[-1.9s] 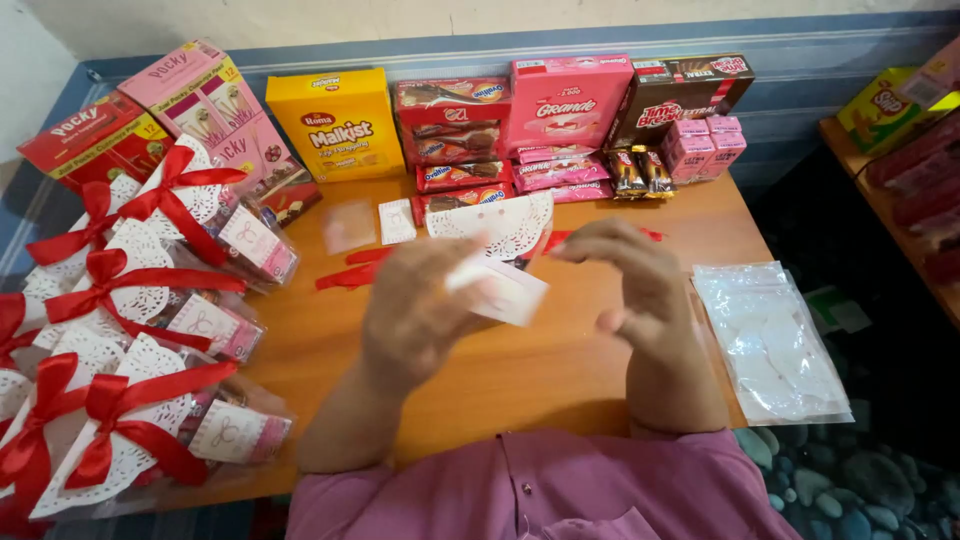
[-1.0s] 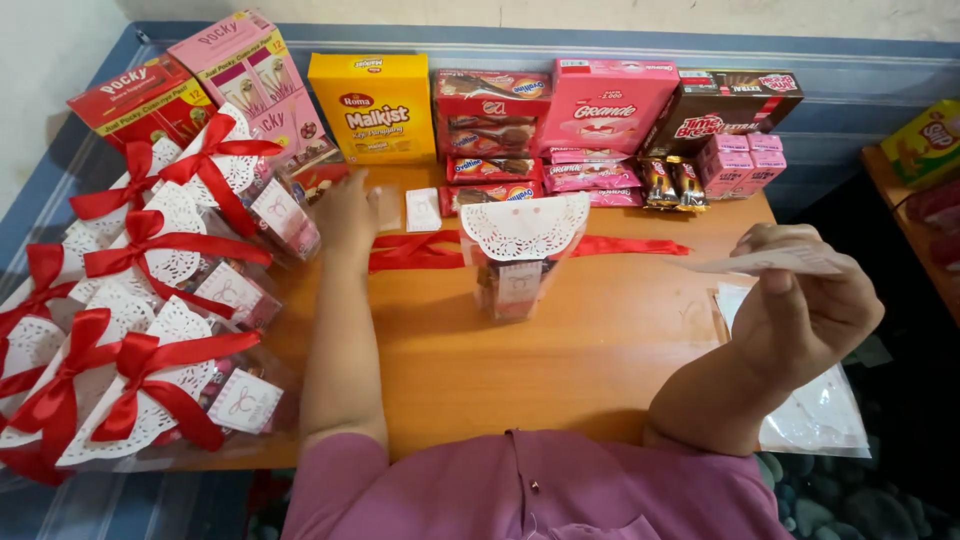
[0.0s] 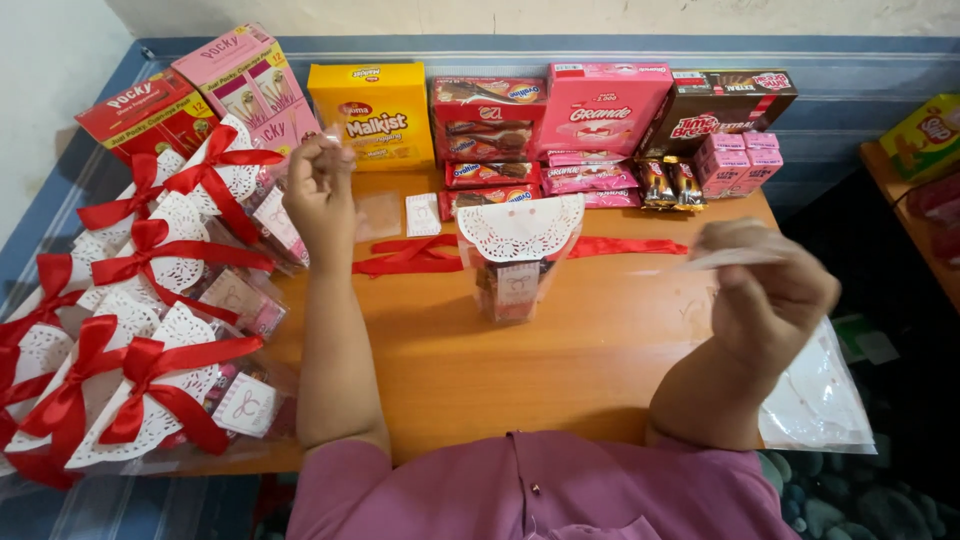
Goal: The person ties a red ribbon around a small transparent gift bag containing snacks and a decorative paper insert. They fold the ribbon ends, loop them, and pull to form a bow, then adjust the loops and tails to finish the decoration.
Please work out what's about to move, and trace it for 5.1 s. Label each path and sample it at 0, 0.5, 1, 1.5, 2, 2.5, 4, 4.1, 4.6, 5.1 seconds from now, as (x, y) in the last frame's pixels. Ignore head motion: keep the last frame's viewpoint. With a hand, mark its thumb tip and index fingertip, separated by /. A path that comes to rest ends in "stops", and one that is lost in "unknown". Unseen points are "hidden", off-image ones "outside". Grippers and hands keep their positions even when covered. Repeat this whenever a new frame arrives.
small white and pink printed card: (727, 258) (567, 289) (575, 303) (642, 259) (634, 254) (599, 261) (550, 308) (548, 307) (547, 302) (557, 286)
small clear plastic sleeve: (331, 144) (502, 242) (530, 280) (546, 280) (553, 282) (554, 282) (550, 305) (548, 305) (547, 300) (555, 284)
left hand: (348, 153)/(337, 144) (525, 299)/(465, 265) (523, 300)/(493, 200) (535, 293)/(512, 219) (552, 307)/(542, 238) (549, 308)/(543, 243) (556, 301)/(552, 243) (552, 301)/(548, 247) (549, 297)/(547, 246) (540, 296)/(538, 268)
right hand: (730, 270)/(718, 254) (578, 296)/(575, 288) (582, 306)/(583, 303) (658, 264)/(652, 258) (651, 264)/(655, 257) (615, 266)/(625, 255) (572, 318)/(570, 285) (572, 309)/(572, 290) (569, 295)/(571, 273) (573, 285)/(578, 260)

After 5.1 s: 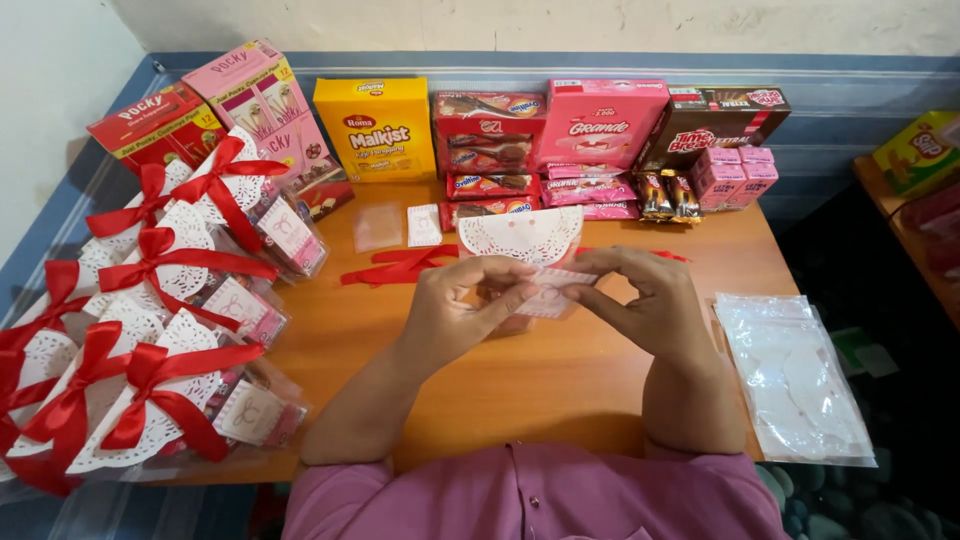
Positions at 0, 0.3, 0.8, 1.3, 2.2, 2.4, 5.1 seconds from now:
small white and pink printed card: (552, 291) (550, 288) (545, 302) (575, 265) (642, 166) (639, 169) (599, 294)
small clear plastic sleeve: (550, 289) (549, 288) (544, 298) (572, 263) (640, 162) (638, 165) (597, 293)
left hand: (536, 301)/(533, 274) (530, 292)/(528, 276) (528, 292)/(530, 276) (520, 286)/(505, 242) (489, 246)/(472, 190) (495, 243)/(479, 194) unknown
right hand: (568, 290)/(573, 266) (567, 289)/(571, 275) (556, 284)/(561, 275) (601, 262)/(609, 254) (675, 174)/(697, 178) (675, 177)/(693, 170) (591, 264)/(591, 254)

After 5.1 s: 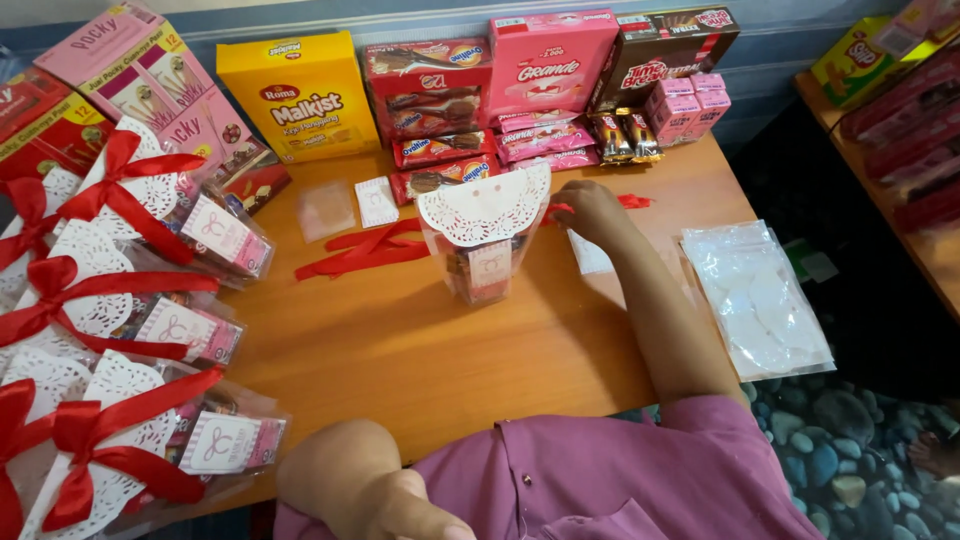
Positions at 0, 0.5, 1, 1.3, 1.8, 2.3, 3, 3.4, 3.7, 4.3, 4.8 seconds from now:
red satin ribbon: (558, 210) (558, 214) (635, 155) (569, 322) (543, 268) (530, 297) (537, 288) (509, 312) (524, 311) (516, 313) (510, 306)
right hand: (554, 218)/(553, 208) (552, 207)/(551, 204) (675, 134)/(675, 131) (574, 356)/(569, 307) (705, 182)/(704, 191) (616, 279)/(618, 204) (581, 298)/(581, 280) (521, 303)/(523, 279) (520, 278)/(514, 256) (516, 255)/(514, 257) (516, 250)/(504, 256)

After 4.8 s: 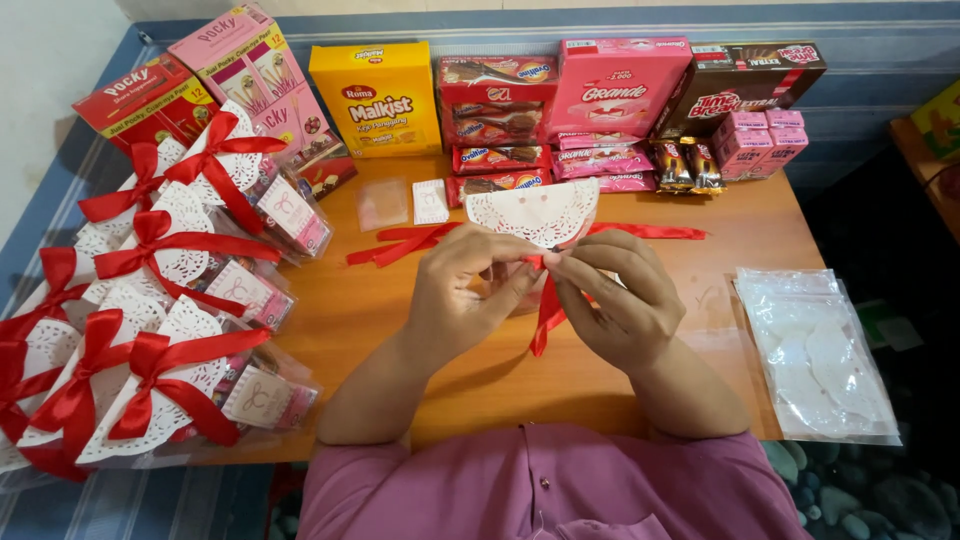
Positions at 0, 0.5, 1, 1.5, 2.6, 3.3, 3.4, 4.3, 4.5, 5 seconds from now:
red satin ribbon: (547, 309) (563, 297) (557, 318) (556, 319) (587, 284) stops
left hand: (539, 267)/(543, 251) (545, 285)/(555, 254) (548, 272)/(539, 259) (539, 267)/(531, 261) (537, 204)/(541, 186) (534, 208)/(541, 193) (534, 209)/(542, 194) (535, 208)/(540, 196) (535, 208)/(540, 197) (533, 211)/(537, 209)
right hand: (561, 255)/(548, 258) (567, 244)/(560, 250) (553, 272)/(557, 263) (547, 257)/(544, 261) (550, 180)/(550, 173) (544, 206)/(541, 195) (542, 207)/(540, 196) (547, 204)/(541, 210) (617, 166)/(543, 204) (577, 208)/(548, 206)

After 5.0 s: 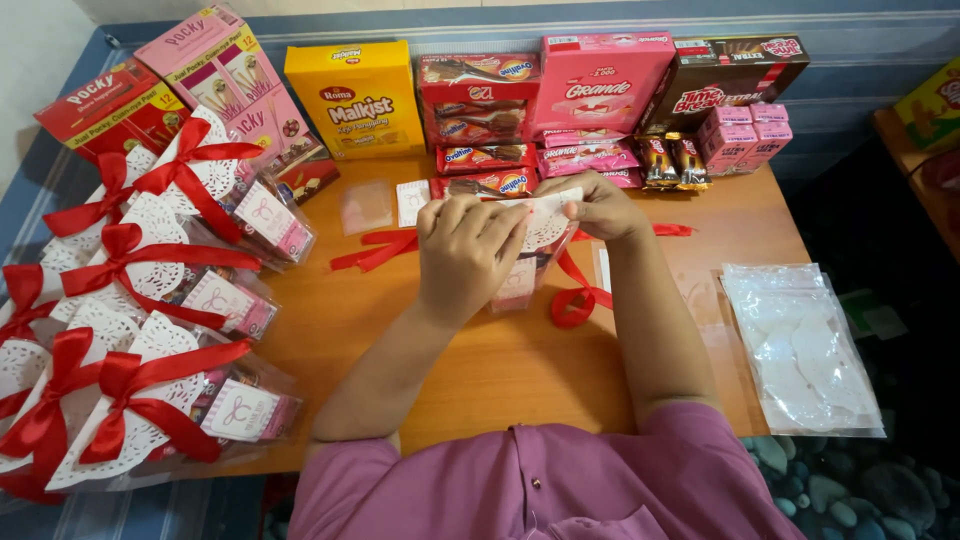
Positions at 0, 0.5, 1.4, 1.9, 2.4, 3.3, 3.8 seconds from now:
red satin ribbon: (574, 293) (576, 283) (543, 281) (535, 241) (534, 240) (528, 190) (524, 209)
left hand: (521, 216)/(524, 214) (536, 239)/(534, 231) (570, 434)/(575, 424) (511, 225)/(503, 188) (501, 215)/(504, 197) (502, 219)/(510, 204) (484, 201)/(495, 194)
right hand: (566, 210)/(537, 208) (556, 205)/(533, 209) (555, 202)/(537, 215) (548, 210)/(527, 182) (544, 204)/(534, 185) (537, 152)/(522, 138) (515, 193)/(515, 167)

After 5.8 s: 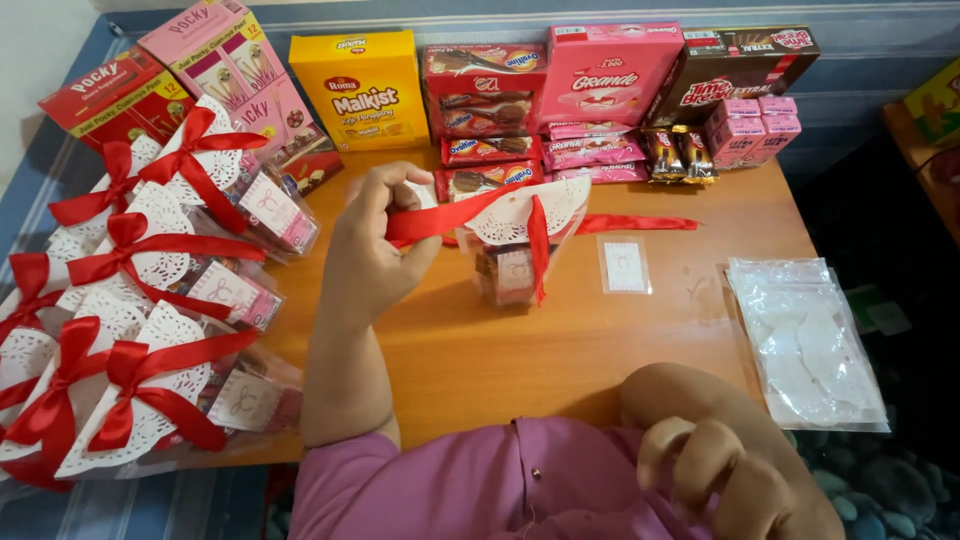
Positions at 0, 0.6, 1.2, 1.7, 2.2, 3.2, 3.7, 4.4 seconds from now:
red satin ribbon: (487, 199) (498, 204) (508, 201) (495, 196) (510, 204) (536, 164) (534, 149) (533, 226)
left hand: (428, 224)/(424, 179) (421, 250)/(428, 206) (408, 235)/(423, 206) (417, 219)/(407, 193) (487, 252)/(487, 245) (445, 193)/(452, 177) (451, 178)/(449, 148) (498, 207)/(503, 192)

